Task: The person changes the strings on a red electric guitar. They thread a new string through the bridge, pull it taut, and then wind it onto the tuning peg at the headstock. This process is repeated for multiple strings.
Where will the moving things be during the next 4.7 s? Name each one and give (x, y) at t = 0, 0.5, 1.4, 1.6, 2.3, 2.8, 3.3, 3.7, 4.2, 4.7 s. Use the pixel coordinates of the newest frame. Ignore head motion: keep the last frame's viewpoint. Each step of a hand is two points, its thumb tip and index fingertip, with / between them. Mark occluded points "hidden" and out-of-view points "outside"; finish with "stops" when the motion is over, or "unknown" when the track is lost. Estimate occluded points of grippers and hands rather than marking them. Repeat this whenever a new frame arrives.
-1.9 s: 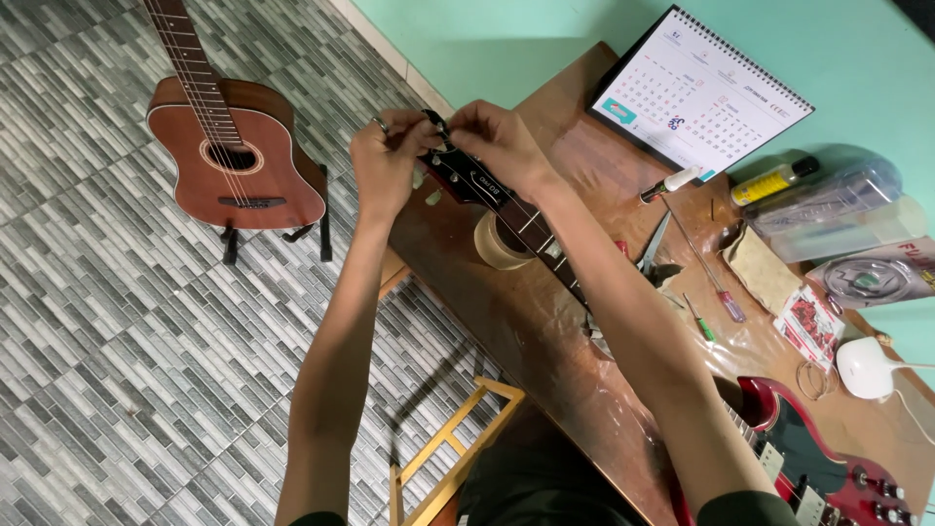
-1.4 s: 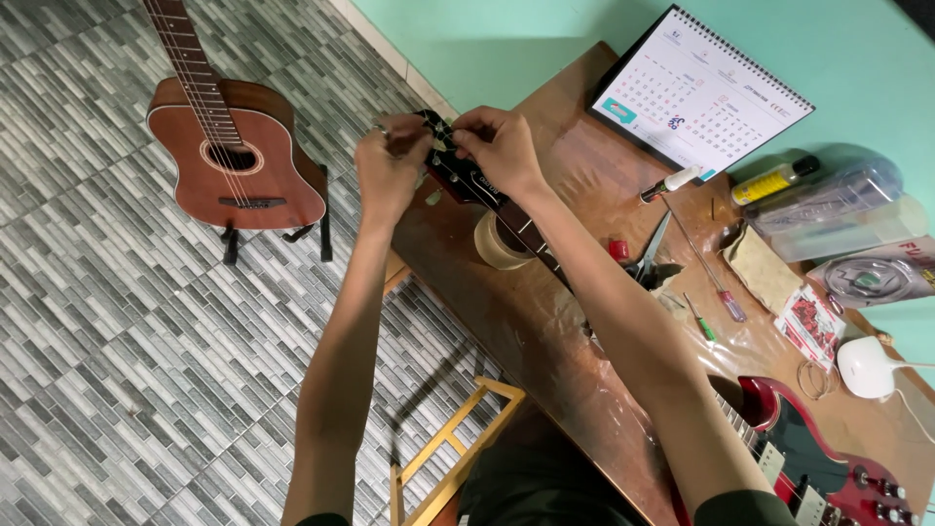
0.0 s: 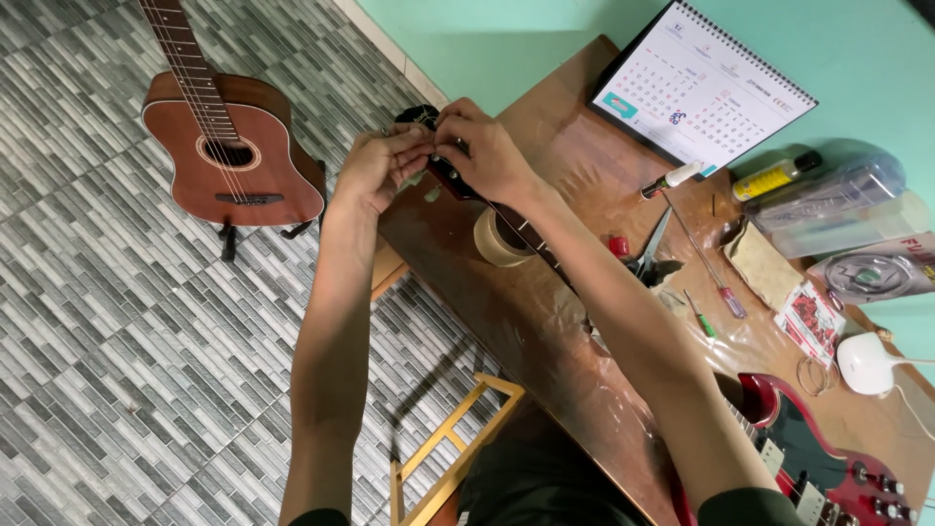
thin metal guitar string: (434, 142) (431, 133) (435, 128) (437, 127) (442, 133) (447, 123) (472, 90) (503, 81) (545, 40) (450, 169)
left hand: (423, 130)/(429, 131) (428, 126)/(433, 123) (428, 128)/(440, 130) (428, 129)/(435, 130) (439, 142)/(439, 138) (439, 141)/(436, 136) (467, 109)/(470, 112) (494, 101)/(495, 101) (421, 42)/(439, 31) (429, 160)/(420, 143)
right hand: (440, 145)/(437, 144) (436, 125)/(439, 114) (436, 118)/(437, 124) (444, 111)/(445, 119) (452, 109)/(452, 100) (468, 113)/(461, 106) (479, 76)/(474, 76) (516, 50)/(506, 49) (676, 40)/(657, 44) (480, 184)/(481, 177)

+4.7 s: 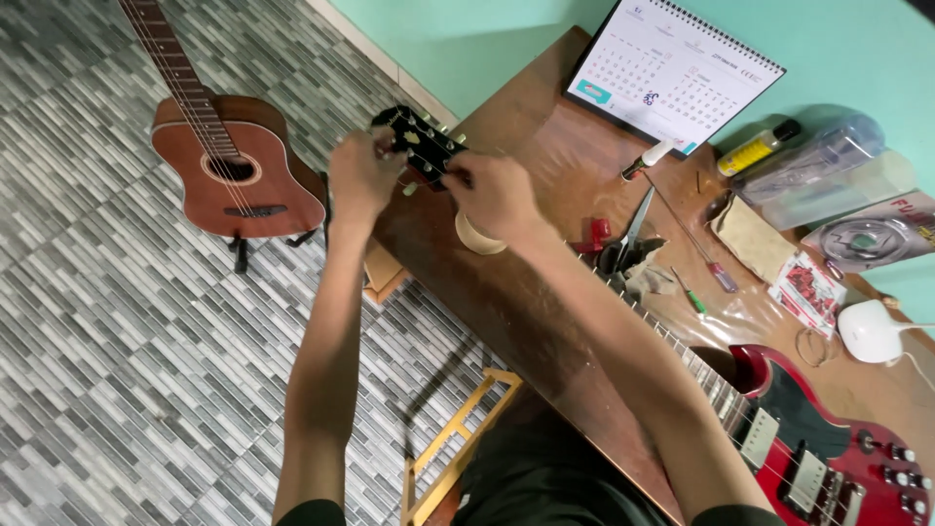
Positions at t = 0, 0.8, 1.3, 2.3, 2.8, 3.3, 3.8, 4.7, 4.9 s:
thin metal guitar string: (424, 164) (403, 151) (435, 152) (742, 505) outside outside outside outside outside
left hand: (404, 157)/(394, 142) (378, 128)/(380, 125) (377, 151)/(374, 127) (727, 503)/(718, 510) outside outside outside outside outside
right hand: (451, 175)/(452, 168) (438, 174)/(441, 172) (503, 163)/(508, 165) (749, 518)/(752, 522) outside outside outside outside outside

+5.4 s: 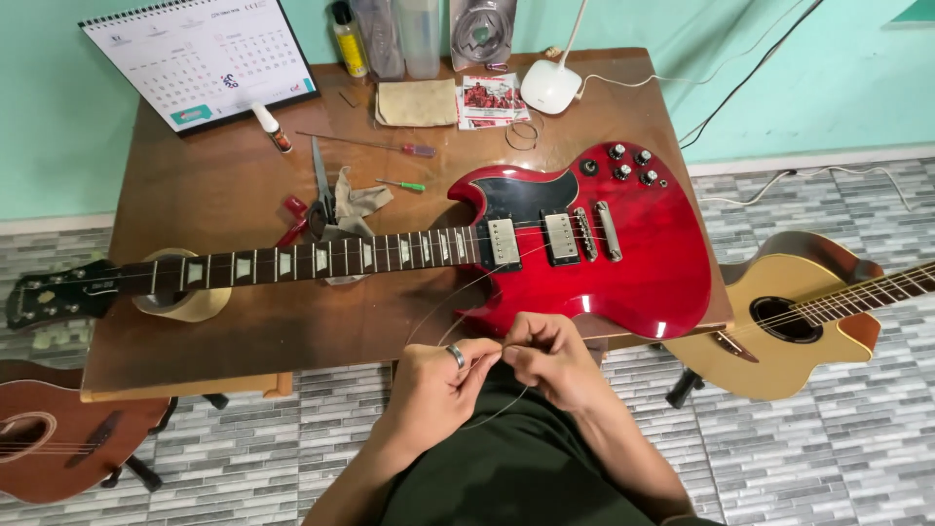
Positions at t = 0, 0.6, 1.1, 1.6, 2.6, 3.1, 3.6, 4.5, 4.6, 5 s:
thin metal guitar string: (503, 348) (511, 334) (542, 319) (524, 343) (508, 356) (518, 368) (519, 366) (533, 385) (528, 382) (521, 375)
left hand: (496, 357)/(499, 357) (499, 325)/(508, 327) (542, 314)/(550, 311) (507, 338)/(522, 335) (488, 360)/(491, 354) (501, 374)/(505, 364) (512, 373)/(513, 371) (523, 389)/(522, 384) (522, 385)/(519, 382) (512, 382)/(507, 381)
right hand: (506, 353)/(520, 360) (518, 335)/(516, 342) (536, 328)/(544, 329) (531, 343)/(535, 344) (533, 364)/(531, 360) (540, 369)/(539, 360) (521, 379)/(524, 373) (540, 387)/(541, 378) (537, 386)/(538, 376) (534, 387)/(530, 373)

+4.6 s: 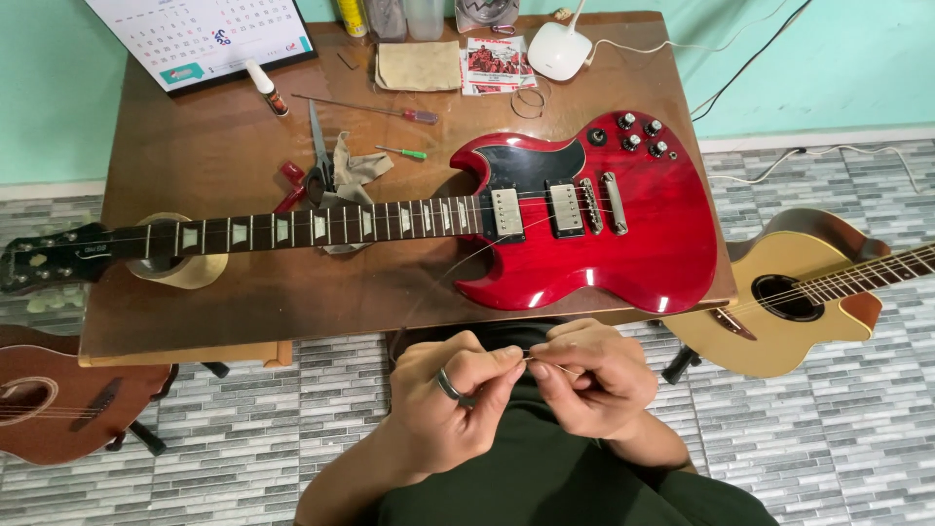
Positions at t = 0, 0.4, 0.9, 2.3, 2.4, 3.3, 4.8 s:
thin metal guitar string: (526, 358) (519, 351) (514, 344) (480, 310) (487, 311) (483, 320) (461, 246)
left hand: (520, 360)/(516, 358) (509, 358)/(505, 356) (497, 347)/(499, 355) (440, 310)/(445, 310) (457, 312)/(462, 310) (472, 314)/(472, 322) (441, 227)/(452, 269)
right hand: (534, 362)/(536, 353) (531, 363)/(528, 349) (525, 354)/(524, 336) (524, 314)/(518, 306) (517, 311)/(511, 304) (502, 319)/(486, 323) (481, 237)/(471, 231)

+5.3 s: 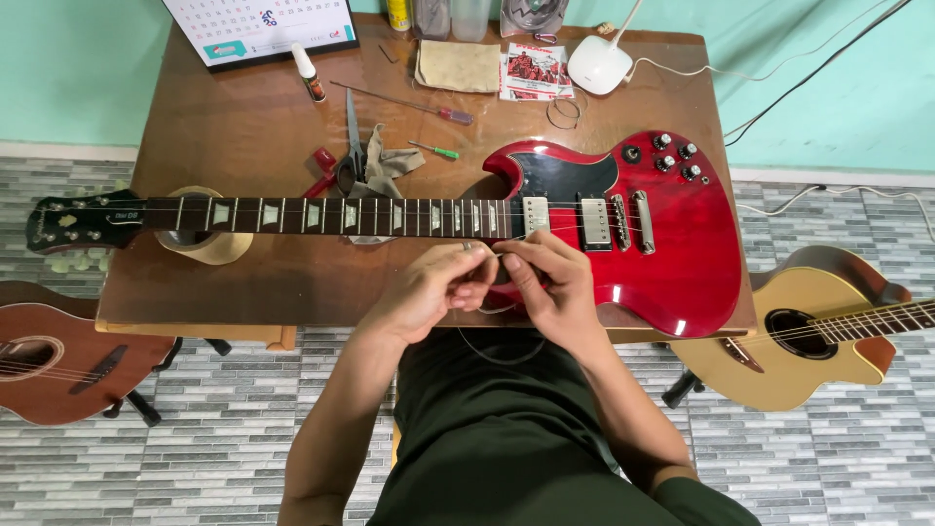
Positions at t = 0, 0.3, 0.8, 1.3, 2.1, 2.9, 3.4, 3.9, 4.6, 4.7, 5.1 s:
thin metal guitar string: (497, 260) (513, 278) (510, 265) (495, 265) (497, 263) (496, 259) (491, 265) (502, 272) (508, 286) (495, 280) (505, 276)
left hand: (481, 248)/(496, 276) (494, 283)/(511, 292) (501, 269)/(507, 264) (482, 266)/(480, 273) (472, 254)/(478, 275) (484, 279)/(495, 264) (472, 261)/(469, 264) (478, 272)/(487, 283) (503, 302)/(503, 293) (497, 287)/(499, 278) (508, 292)/(507, 280)
right hand: (511, 253)/(495, 247) (528, 263)/(517, 270) (516, 267)/(515, 264) (508, 263)/(502, 255) (512, 265)/(502, 261) (508, 264)/(503, 261) (514, 265)/(510, 265) (516, 271)/(509, 267) (510, 287)/(507, 278) (503, 287)/(501, 276) (502, 283)/(503, 278)

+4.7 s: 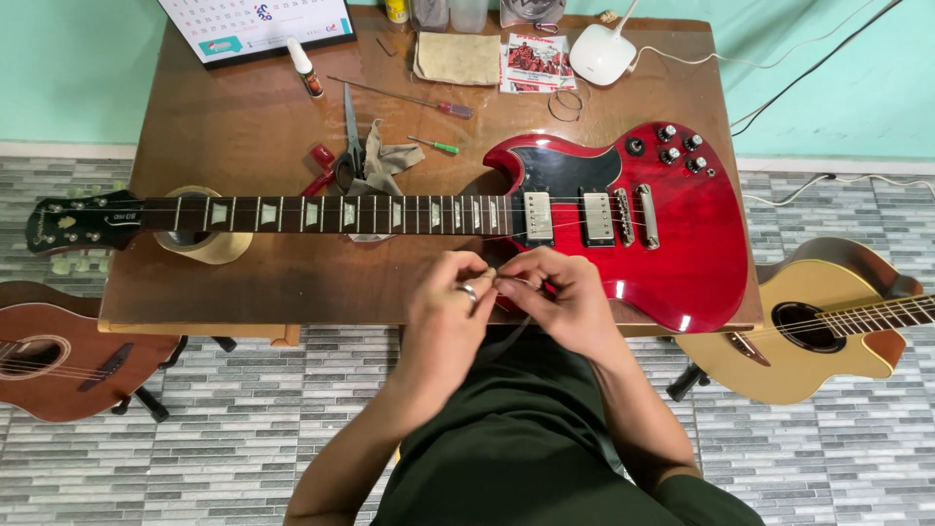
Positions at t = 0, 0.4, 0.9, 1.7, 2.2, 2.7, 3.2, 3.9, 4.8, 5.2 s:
thin metal guitar string: (495, 278) (505, 274) (529, 291) (504, 299) (502, 306) (503, 273) (500, 299) (505, 308) (502, 327) (499, 304)
left hand: (498, 284)/(499, 275) (508, 289)/(507, 278) (495, 282)/(491, 287) (504, 291)/(506, 269) (496, 298)/(519, 300) (485, 290)/(451, 243) (496, 305)/(506, 288) (491, 343)/(510, 328) (496, 331)/(504, 327) (487, 306)/(482, 315)
right hand: (503, 284)/(501, 273) (502, 281)/(502, 275) (531, 262)/(533, 255) (522, 273)/(518, 268) (524, 289)/(519, 291) (524, 273)/(520, 270) (527, 280)/(522, 280) (535, 285)/(530, 285) (513, 309)/(510, 307) (506, 300)/(503, 300)

